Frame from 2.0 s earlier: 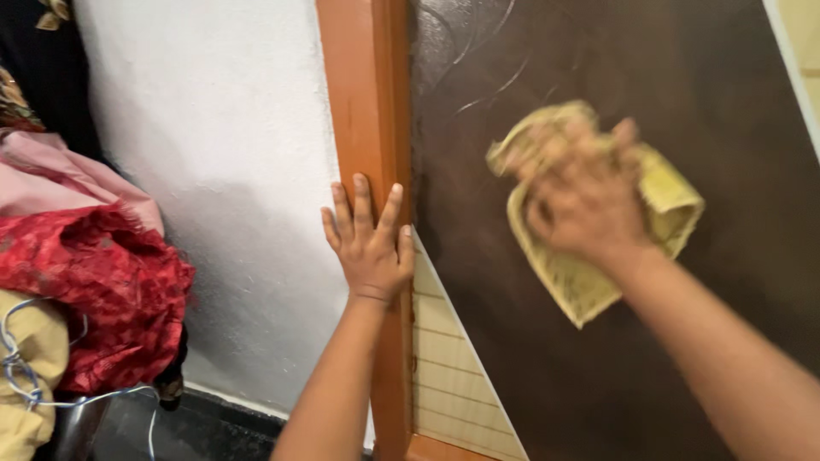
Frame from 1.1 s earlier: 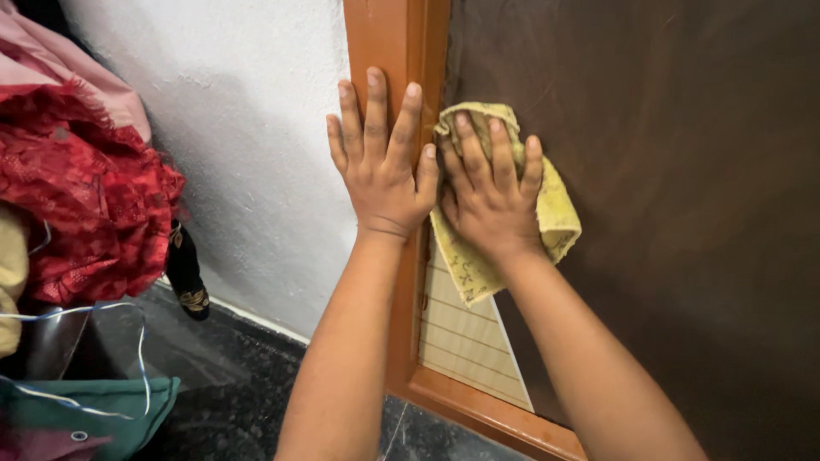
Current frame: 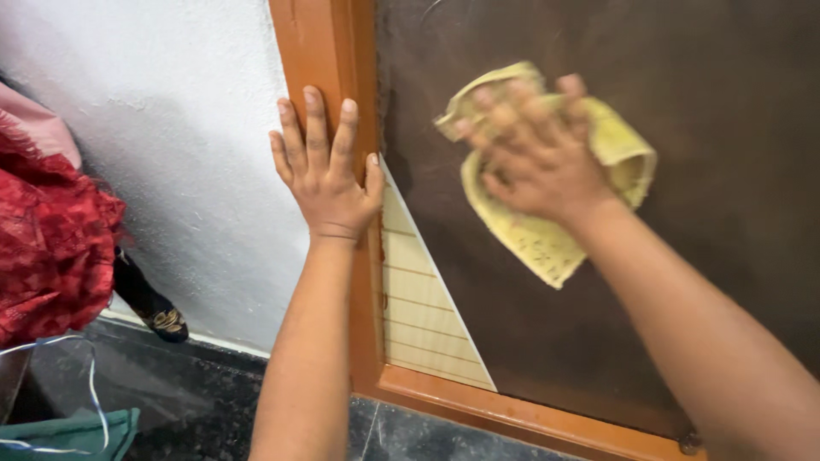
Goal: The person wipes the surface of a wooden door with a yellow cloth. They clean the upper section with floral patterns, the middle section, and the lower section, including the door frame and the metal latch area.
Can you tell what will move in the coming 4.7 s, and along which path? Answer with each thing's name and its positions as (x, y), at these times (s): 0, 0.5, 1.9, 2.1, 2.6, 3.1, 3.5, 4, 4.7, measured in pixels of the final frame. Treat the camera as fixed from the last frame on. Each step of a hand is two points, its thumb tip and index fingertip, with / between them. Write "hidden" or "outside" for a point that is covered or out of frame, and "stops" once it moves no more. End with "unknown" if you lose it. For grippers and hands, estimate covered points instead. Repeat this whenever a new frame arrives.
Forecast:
yellow cleaning cloth: (548, 173) hidden (490, 301) (482, 320) outside (803, 205) (764, 218) (768, 161) (470, 229)
left hand: (370, 156)/(351, 103) (377, 156)/(361, 101) (375, 177)/(358, 129) (350, 246)/(331, 198) outside/(409, 402) (404, 281)/(369, 237) (391, 198)/(334, 164) (399, 191)/(348, 163) (395, 201)/(352, 168)

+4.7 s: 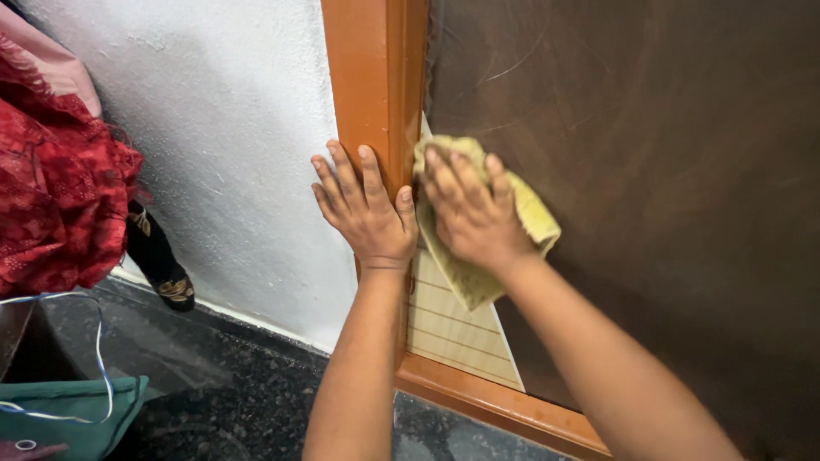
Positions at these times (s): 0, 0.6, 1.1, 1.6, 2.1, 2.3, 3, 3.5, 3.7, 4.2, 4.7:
yellow cleaning cloth: (480, 220) (578, 211) (817, 183) (577, 144) (478, 262) (490, 285) (773, 301) (521, 268) (611, 202) outside outside
left hand: (405, 185)/(362, 148) (412, 183)/(369, 148) (409, 176)/(368, 142) (416, 183)/(374, 148) (419, 185)/(376, 150) (421, 184)/(377, 150) (413, 168)/(380, 131) (413, 169)/(378, 133) (413, 173)/(374, 134) (397, 166)/(353, 127) (444, 163)/(403, 113)
right hand: (440, 210)/(430, 173) (537, 200)/(525, 162) outside (521, 113)/(543, 46) (441, 248)/(432, 219) (462, 276)/(439, 255) (747, 272)/(819, 244) (500, 253)/(476, 231) (572, 181)/(570, 144) outside outside

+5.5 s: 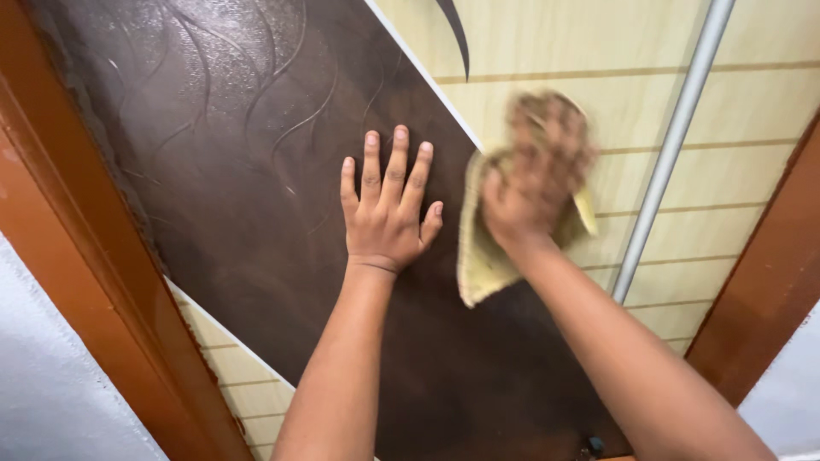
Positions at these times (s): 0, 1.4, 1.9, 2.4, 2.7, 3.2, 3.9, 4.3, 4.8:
yellow cleaning cloth: (523, 199) (723, 196) (699, 93) (510, 174) (644, 170) (758, 132) (772, 169) (800, 121) (807, 123)
left hand: (438, 194)/(424, 142) (418, 178)/(417, 135) (418, 186)/(417, 143) (414, 189)/(413, 147) (412, 189)/(411, 149) (404, 182)/(401, 146) (549, 154)/(534, 98) (551, 150)/(535, 97) (552, 146)/(537, 93)
right hand: (497, 170)/(521, 110) (704, 161)/(766, 114) (679, 54)/(748, 20) (466, 159)/(460, 101) (595, 154)/(599, 96) (755, 85)/outside (773, 110)/(806, 74) (806, 55)/outside (811, 51)/outside

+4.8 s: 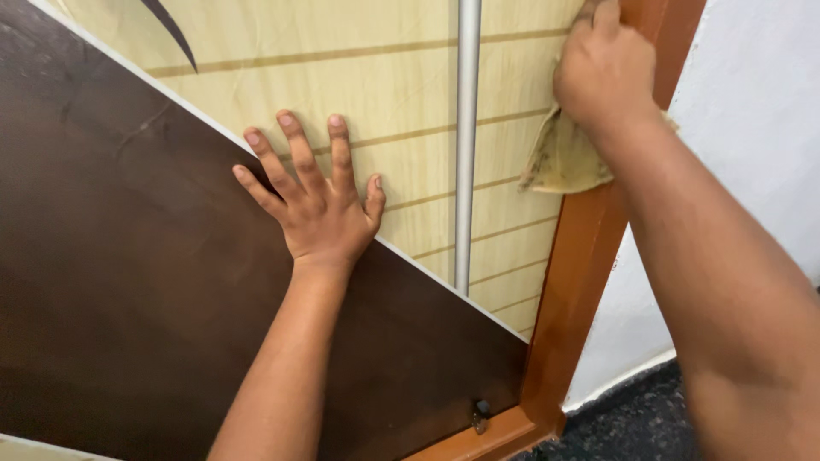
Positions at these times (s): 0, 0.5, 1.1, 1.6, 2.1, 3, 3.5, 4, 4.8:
yellow cleaning cloth: (587, 122) (583, 202) (536, 85) (565, 98) (542, 231) (458, 96) (461, 188) (522, 199) (441, 283)
left hand: (372, 168)/(337, 115) (375, 169)/(337, 116) (375, 168)/(335, 110) (376, 170)/(341, 113) (374, 164)/(342, 110) (403, 205)/(372, 143) (406, 221)/(379, 152) (401, 212)/(380, 153) (364, 199)/(340, 145)
right hand: (577, 60)/(587, 40) (565, 137)/(582, 95) (507, 35)/outside (555, 59)/outside (529, 208)/(555, 154) (428, 49)/outside (406, 187)/(387, 140) (508, 166)/(536, 118) (404, 285)/(388, 248)

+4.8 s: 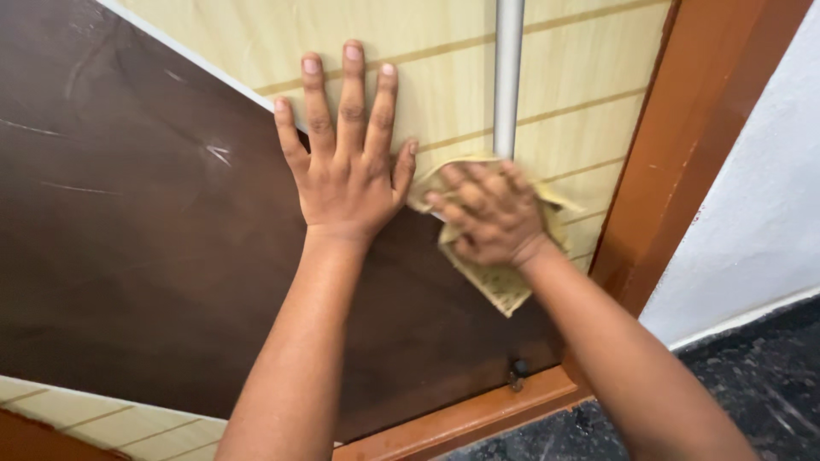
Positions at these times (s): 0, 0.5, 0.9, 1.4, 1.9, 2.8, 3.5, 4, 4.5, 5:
yellow cleaning cloth: (492, 228) (586, 218) (596, 223) (519, 263) (531, 294) (579, 232) (549, 264) (491, 161) (491, 172) (493, 233)
left hand: (413, 131)/(386, 63) (421, 147)/(399, 79) (448, 204)/(452, 152) (453, 195)/(460, 145) (446, 188)/(455, 146) (441, 194)/(456, 150) (431, 190)/(451, 146) (427, 187)/(442, 153) (305, 243)/(310, 207) (233, 255)/(202, 200)
right hand: (450, 229)/(434, 188) (558, 203)/(584, 148) (567, 212)/(593, 160) (513, 230)/(546, 189) (493, 295)/(489, 265) (568, 211)/(608, 168) (539, 237)/(574, 197) (437, 136)/(445, 79) (452, 161)/(451, 105) (482, 205)/(499, 158)

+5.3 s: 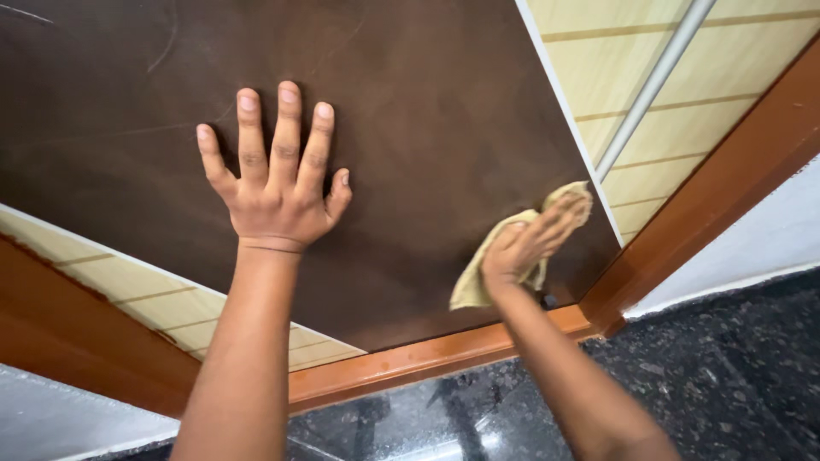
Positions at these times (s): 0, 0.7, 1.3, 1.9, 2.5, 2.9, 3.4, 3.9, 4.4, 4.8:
yellow cleaning cloth: (515, 251) (631, 164) (478, 140) (668, 182) (450, 92) (448, 121) (448, 235) (362, 162) (272, 260) (418, 164)
left hand: (335, 163)/(323, 99) (343, 163)/(333, 107) (338, 166)/(323, 110) (336, 160)/(324, 104) (322, 166)/(309, 113) (283, 199)/(292, 152) outside outside outside outside
right hand: (523, 215)/(568, 189) (658, 116)/(704, 64) (431, 132)/(426, 73) (669, 139)/(709, 106) (403, 70)/outside (394, 111)/(387, 34) (417, 222)/(420, 180) (332, 134)/(341, 58) (235, 250)/(199, 225) (402, 124)/(423, 71)

